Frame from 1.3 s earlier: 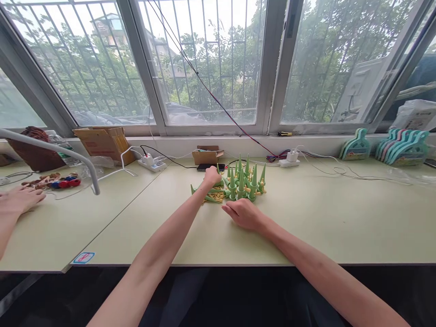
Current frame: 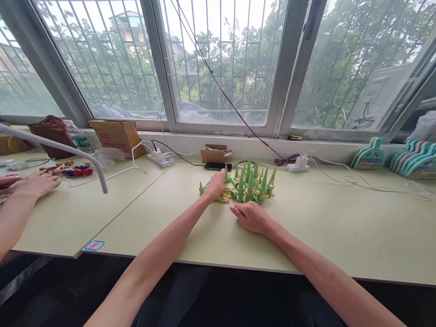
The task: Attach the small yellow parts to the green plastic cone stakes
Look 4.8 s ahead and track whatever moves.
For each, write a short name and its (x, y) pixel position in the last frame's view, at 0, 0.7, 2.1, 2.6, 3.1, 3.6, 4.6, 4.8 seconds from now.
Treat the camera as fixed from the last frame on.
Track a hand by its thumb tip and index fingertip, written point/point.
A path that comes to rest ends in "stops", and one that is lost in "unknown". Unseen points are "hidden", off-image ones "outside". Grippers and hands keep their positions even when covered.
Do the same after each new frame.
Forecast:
left hand: (223, 184)/(227, 178) (223, 188)/(228, 185) (228, 197)/(222, 202) (224, 194)/(219, 199) (223, 191)/(221, 198) (224, 193)/(223, 197) stops
right hand: (232, 208)/(241, 219) (236, 206)/(237, 211) (234, 213)/(231, 203) (230, 202)/(227, 196) (230, 204)/(226, 196) (229, 202)/(226, 197) (228, 199)/(229, 199) (229, 199)/(230, 200)

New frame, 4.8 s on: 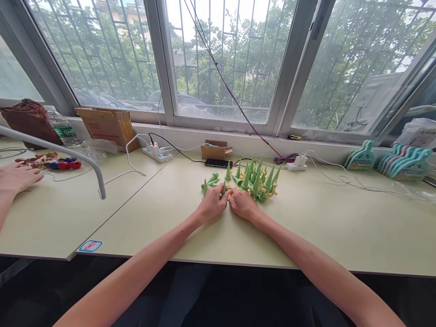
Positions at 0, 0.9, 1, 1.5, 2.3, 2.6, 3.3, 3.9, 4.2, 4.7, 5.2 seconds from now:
right hand: (231, 197)/(232, 198) (231, 196)/(230, 196) (231, 195)/(230, 196) (230, 192)/(228, 194) (235, 193)/(233, 198) (232, 198)/(230, 201) (232, 199)/(232, 205) (232, 197)/(235, 205) (232, 197)/(232, 202) (231, 200)/(233, 206) (233, 199)/(237, 208)

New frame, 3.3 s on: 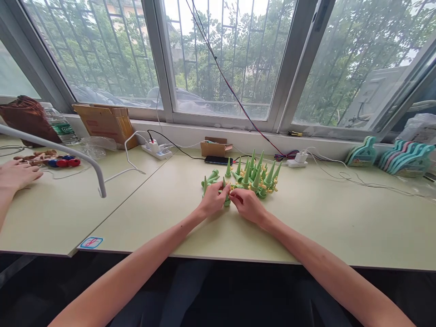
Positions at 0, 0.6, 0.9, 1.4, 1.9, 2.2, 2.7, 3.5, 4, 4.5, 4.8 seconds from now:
right hand: (232, 196)/(231, 202) (232, 194)/(235, 201) (232, 194)/(232, 198) (231, 197)/(233, 202) (233, 196)/(237, 205) (233, 194)/(235, 204) (231, 199)/(236, 204) stops

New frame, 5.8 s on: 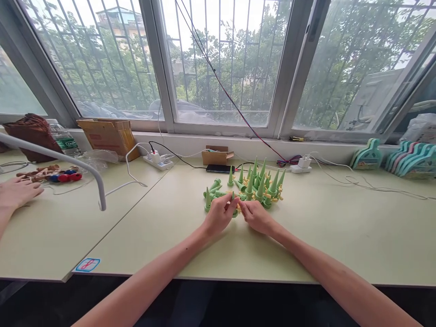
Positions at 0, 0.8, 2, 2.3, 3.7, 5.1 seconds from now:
small yellow plastic part: (238, 204) (236, 202) (237, 201) (238, 203) (237, 202) (243, 195)
right hand: (237, 201)/(246, 215) (237, 207)/(243, 215) (238, 205)/(243, 211) (240, 207)/(245, 214) (237, 207)/(244, 214) (245, 195)/(251, 208)

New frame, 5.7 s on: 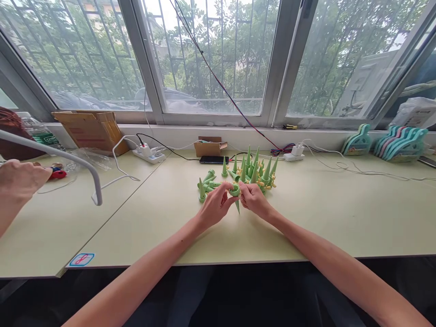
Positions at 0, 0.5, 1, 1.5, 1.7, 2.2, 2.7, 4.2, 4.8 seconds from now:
green plastic cone stake: (236, 196) (237, 188) (235, 193) (232, 188) (233, 188) (232, 185) (232, 184) (226, 206) (226, 206)
left hand: (237, 197)/(232, 192) (227, 182)/(225, 205) (234, 188)/(234, 202) (238, 194)/(229, 201) (238, 195)/(233, 200) (232, 193)/(233, 194) (232, 193)/(231, 197) (230, 187)/(227, 195) (228, 187)/(226, 196)
right hand: (238, 181)/(246, 200) (243, 179)/(246, 196) (239, 183)/(242, 195) (237, 184)/(243, 198) (237, 184)/(243, 199) (230, 192)/(243, 200) (229, 194)/(242, 201) (234, 199)/(234, 200) (231, 193)/(230, 193)

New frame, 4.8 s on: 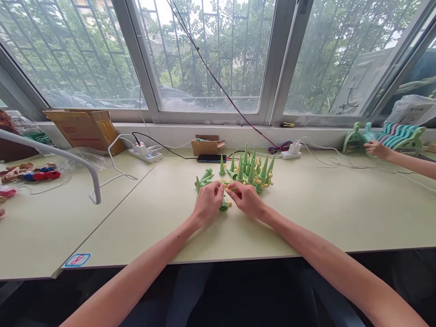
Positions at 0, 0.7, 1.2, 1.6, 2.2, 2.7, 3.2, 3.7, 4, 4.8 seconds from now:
green plastic cone stake: (223, 204) (223, 204) (224, 201) (226, 192) (222, 189) (222, 189) (221, 185) stops
left hand: (225, 185)/(223, 195) (225, 183)/(223, 195) (228, 196)/(227, 194) (227, 191)/(226, 187) (225, 185)/(222, 181) (225, 184)/(222, 180) (224, 181)/(221, 185) stops
right hand: (228, 192)/(227, 192) (229, 189)/(229, 191) (232, 187)/(232, 188) (232, 187)/(232, 188) (233, 188)/(232, 190) (232, 189)/(232, 191) (230, 188)/(229, 190) (231, 186)/(232, 192) (231, 185)/(238, 197) (231, 185)/(237, 197)

